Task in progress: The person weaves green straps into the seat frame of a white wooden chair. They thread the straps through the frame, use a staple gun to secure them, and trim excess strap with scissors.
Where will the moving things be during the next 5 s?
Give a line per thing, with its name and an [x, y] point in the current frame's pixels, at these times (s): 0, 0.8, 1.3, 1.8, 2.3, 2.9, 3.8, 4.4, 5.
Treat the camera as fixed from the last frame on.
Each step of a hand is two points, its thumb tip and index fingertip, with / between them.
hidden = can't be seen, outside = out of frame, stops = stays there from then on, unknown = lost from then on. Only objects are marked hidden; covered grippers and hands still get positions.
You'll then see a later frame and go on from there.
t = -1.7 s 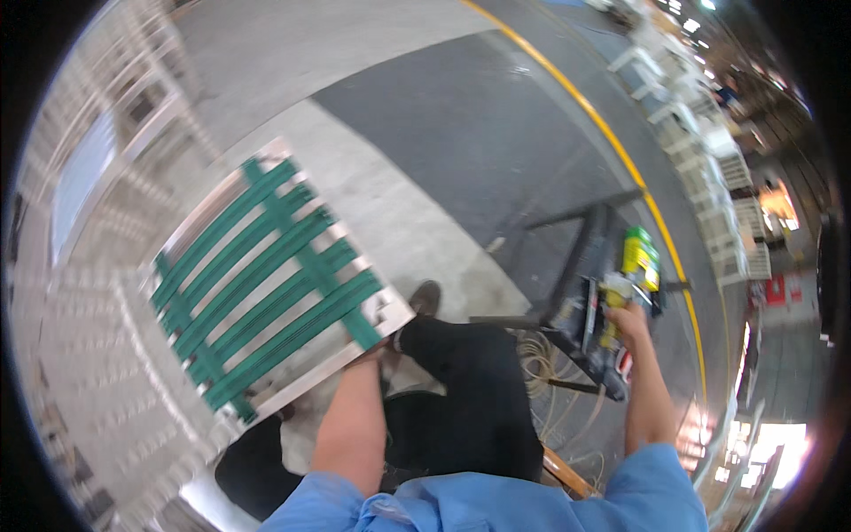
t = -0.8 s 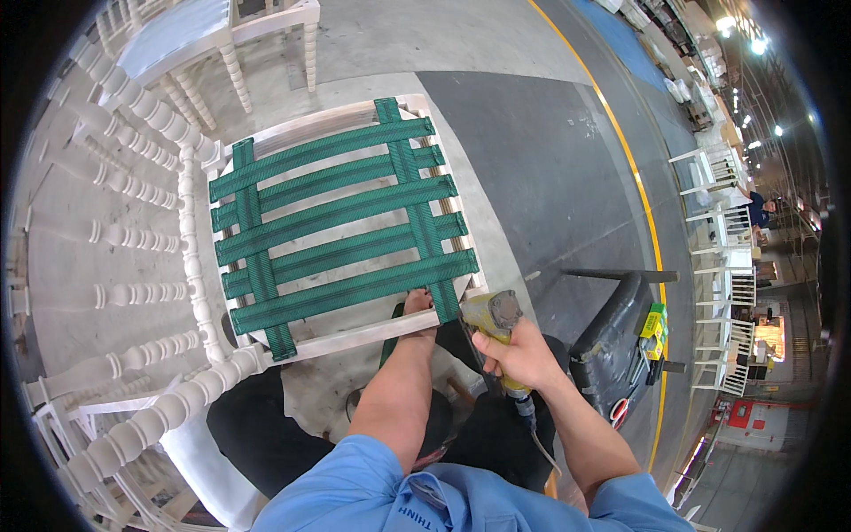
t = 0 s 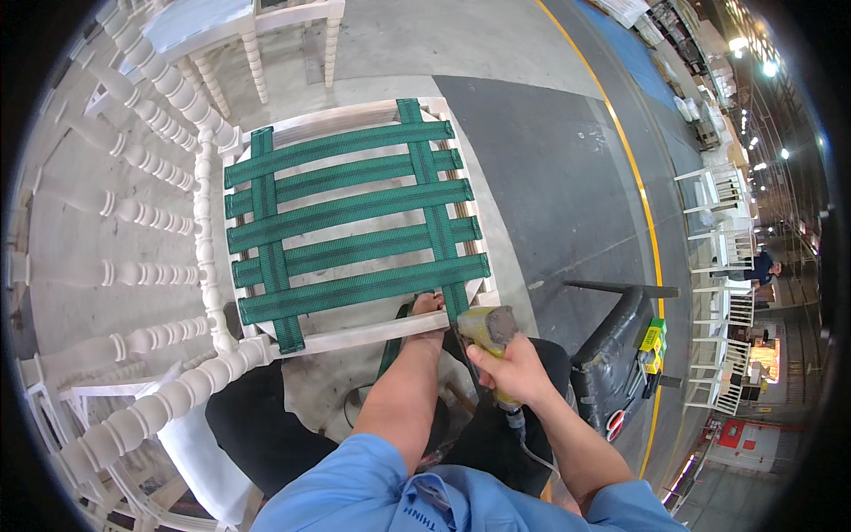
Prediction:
yellow pneumatic staple gun: [492, 348] [530, 347] [501, 332] [497, 329] [493, 333] [632, 380] [613, 327] stops
red and white scissors: [617, 420] [617, 420] [617, 420] [617, 420] [617, 420] [616, 427] [615, 436] [588, 376] [529, 331]
long green webbing strap: [394, 346] [458, 349] [422, 343] [410, 341] [412, 341] [434, 342] [448, 350] [450, 344] [454, 336]
left hand: [439, 288]/[444, 284] [457, 360]/[463, 356] [447, 280]/[452, 292] [448, 277]/[457, 289] [451, 278]/[459, 288] [448, 330]/[437, 317] [455, 338]/[438, 327] [459, 308]/[460, 305] [455, 318]/[461, 304]
right hand: [469, 348]/[475, 350] [517, 346]/[512, 341] [485, 331]/[488, 329] [478, 332]/[484, 331] [475, 336]/[480, 335] [651, 371]/[641, 370] [601, 433]/[618, 422] [555, 376]/[572, 336] [507, 330]/[506, 301]

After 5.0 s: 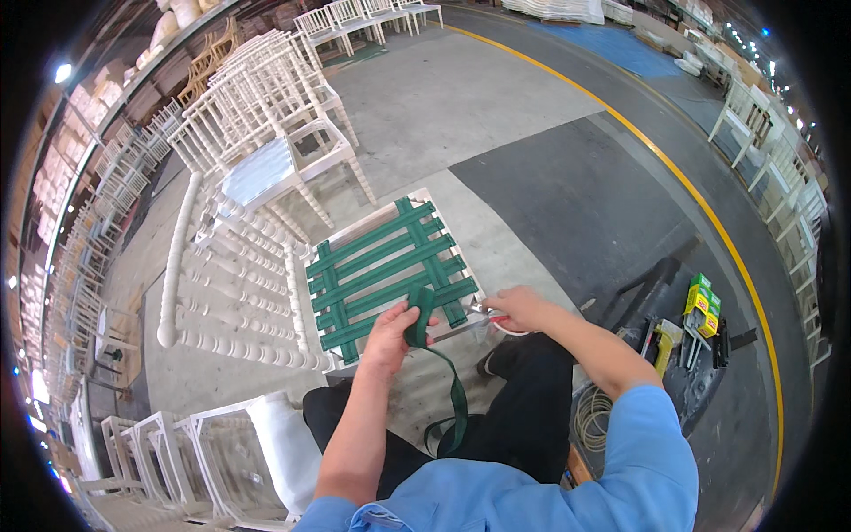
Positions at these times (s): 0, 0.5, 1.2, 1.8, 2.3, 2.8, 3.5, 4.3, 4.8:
red and white scissors: [489, 314] [687, 382] [672, 361] [658, 341] stops
long green webbing strap: [420, 326] [394, 357] [400, 350] [369, 301] [405, 372] [406, 339] [388, 322] [394, 309] [385, 300]
left hand: [411, 311]/[420, 306] [393, 343]/[397, 344] [399, 346]/[399, 352] [352, 285]/[363, 279] [395, 354]/[406, 351] [396, 329]/[405, 321] [377, 315]/[381, 304] [376, 297]/[383, 296] [366, 265]/[368, 262]
right hand: [491, 327]/[482, 305] [677, 380]/[692, 375] [626, 295]/[638, 277] [390, 312]/[384, 302] [422, 389]/[422, 387] [398, 311]/[408, 313] [386, 298]/[392, 304] [380, 279]/[389, 279] [367, 244]/[368, 241]

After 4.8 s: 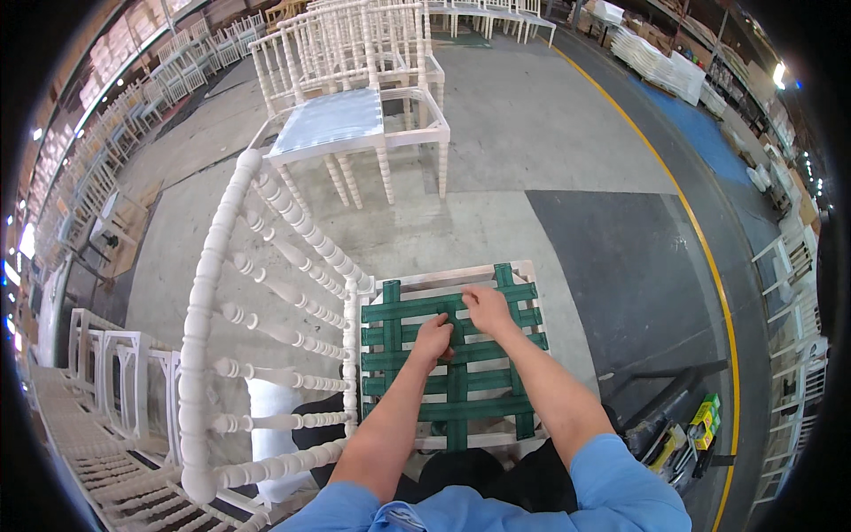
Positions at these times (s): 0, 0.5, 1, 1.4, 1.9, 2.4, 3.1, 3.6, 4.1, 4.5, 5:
yellow pneumatic staple gun: [666, 447] [666, 447] [666, 447] [666, 447] [666, 447] [666, 447] [666, 447] [666, 447] [662, 450] [679, 437] [510, 297]
left hand: [452, 324]/[452, 315] [434, 311]/[440, 309] [456, 440]/[457, 439] [444, 340]/[446, 339] [440, 288]/[443, 292] [439, 293]/[436, 289] [446, 300]/[439, 279] [451, 299]/[442, 276] [448, 297]/[438, 273] [452, 299]/[442, 274] [454, 300]/[445, 275]
right hand: [462, 298]/[462, 292] [443, 296]/[447, 293] [450, 284]/[453, 279] [455, 286]/[457, 281] [454, 288]/[454, 282] [449, 294]/[450, 289] [444, 276]/[446, 276] [613, 341]/[615, 335] [652, 449]/[657, 450] [667, 428]/[678, 418] [495, 277]/[499, 284]

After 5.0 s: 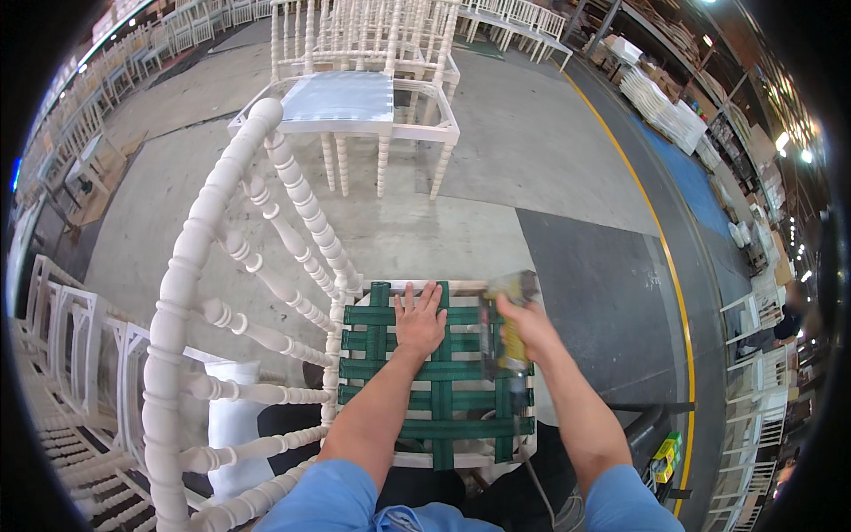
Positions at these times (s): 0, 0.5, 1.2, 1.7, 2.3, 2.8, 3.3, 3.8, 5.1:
yellow pneumatic staple gun: [511, 319] [464, 300] [454, 299] [456, 302] [472, 305] [655, 455] [630, 475] [626, 499] [626, 499]
long green webbing strap: [441, 383] [445, 387] [447, 388] [448, 389] [446, 387] [437, 369] [429, 380] [433, 392] [438, 410]
left hand: [445, 311]/[438, 284] [445, 313]/[441, 283] [434, 309]/[432, 289] [435, 310]/[435, 290] [435, 308]/[435, 291] [423, 301]/[425, 284] [436, 448]/[425, 457] [440, 437]/[439, 443] [449, 444]/[443, 442]
right hand: [501, 296]/[500, 303] [448, 278]/[452, 291] [439, 279]/[445, 290] [439, 284]/[445, 294] [459, 285]/[463, 293] [647, 438]/[645, 438] [648, 457]/[635, 459] [633, 470]/[637, 470] [456, 449]/[461, 441]

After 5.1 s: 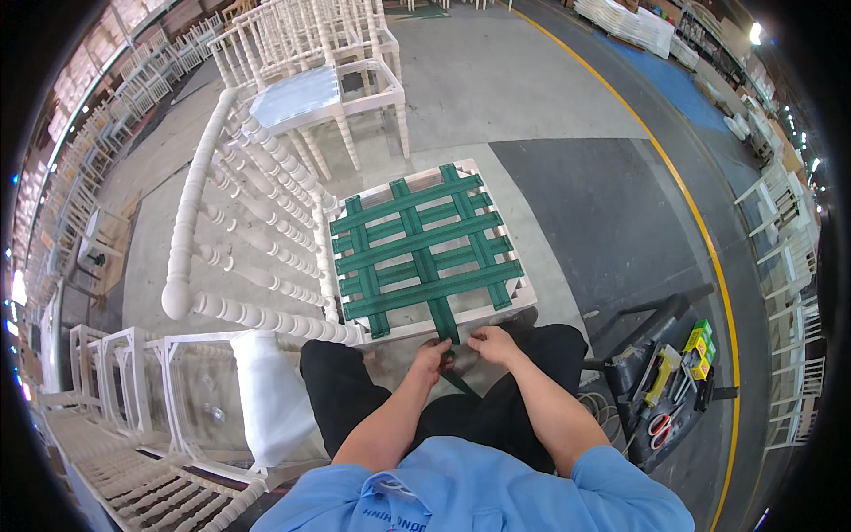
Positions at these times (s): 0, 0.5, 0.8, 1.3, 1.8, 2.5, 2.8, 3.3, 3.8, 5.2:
yellow pneumatic staple gun: [661, 374] [661, 374] [661, 374] [661, 374] [661, 374] [661, 374] [661, 374] [661, 374] [661, 374] [667, 356]
long green webbing strap: [439, 306] [446, 321] [443, 323] [446, 317] [442, 319] [442, 331] [442, 337] [441, 358] [442, 354] [448, 327]
left hand: [455, 336]/[452, 338] [456, 357]/[446, 347] [451, 334]/[427, 323] [457, 335]/[426, 332] [452, 339]/[425, 333] [451, 344]/[427, 336] [448, 348]/[427, 339] [444, 349]/[435, 332] [445, 334]/[451, 334] [439, 314]/[450, 317]
right hand: [465, 342]/[472, 337] [449, 345]/[459, 349] [449, 370]/[464, 368] [454, 352]/[463, 348] [462, 325]/[442, 327] [466, 313]/[449, 313] [466, 313]/[449, 313] [461, 312]/[447, 314] [462, 314]/[448, 316] [660, 360]/[671, 341]

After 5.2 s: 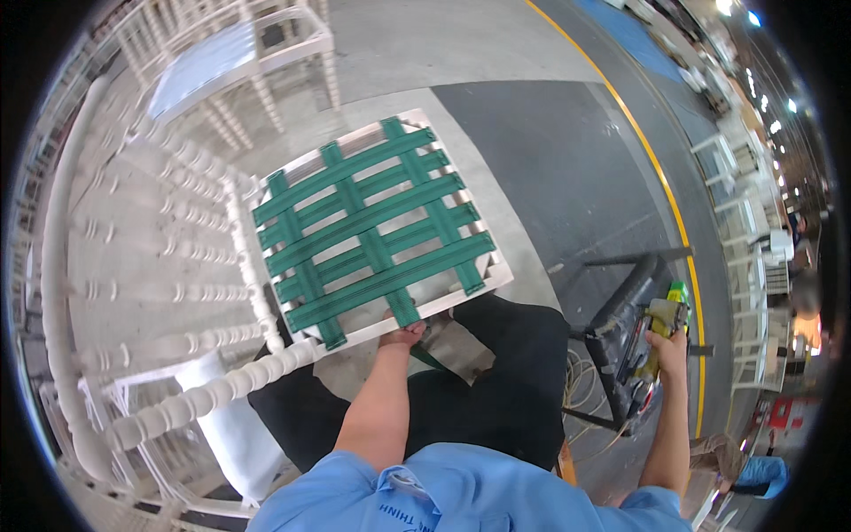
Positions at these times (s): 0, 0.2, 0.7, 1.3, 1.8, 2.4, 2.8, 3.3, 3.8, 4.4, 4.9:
yellow pneumatic staple gun: [661, 335] [574, 325] [447, 330] [440, 332] [448, 338] [477, 341] [452, 330] [445, 330] [435, 337] [639, 314] [643, 326]
long green webbing strap: [403, 309] [408, 301] [416, 297] [416, 296] [419, 295] [417, 327] [388, 326] [388, 327] [384, 329] [390, 320] [383, 328]
left hand: [390, 295]/[403, 297] [403, 292]/[405, 298] [407, 290]/[411, 294] [409, 289]/[409, 297] [410, 291]/[419, 295] [423, 353]/[428, 344] [385, 280]/[394, 289] [386, 280]/[397, 287] [386, 278]/[395, 286] [394, 319]/[383, 298] [387, 329]/[373, 308]
right hand: [643, 324]/[652, 302] [559, 316]/[560, 305] [427, 327]/[437, 323] [418, 334]/[431, 326] [424, 338]/[435, 330] [457, 331]/[460, 330] [428, 325]/[436, 322] [423, 327]/[432, 323] [411, 333]/[422, 330] [617, 303]/[620, 297] [646, 304]/[637, 307]

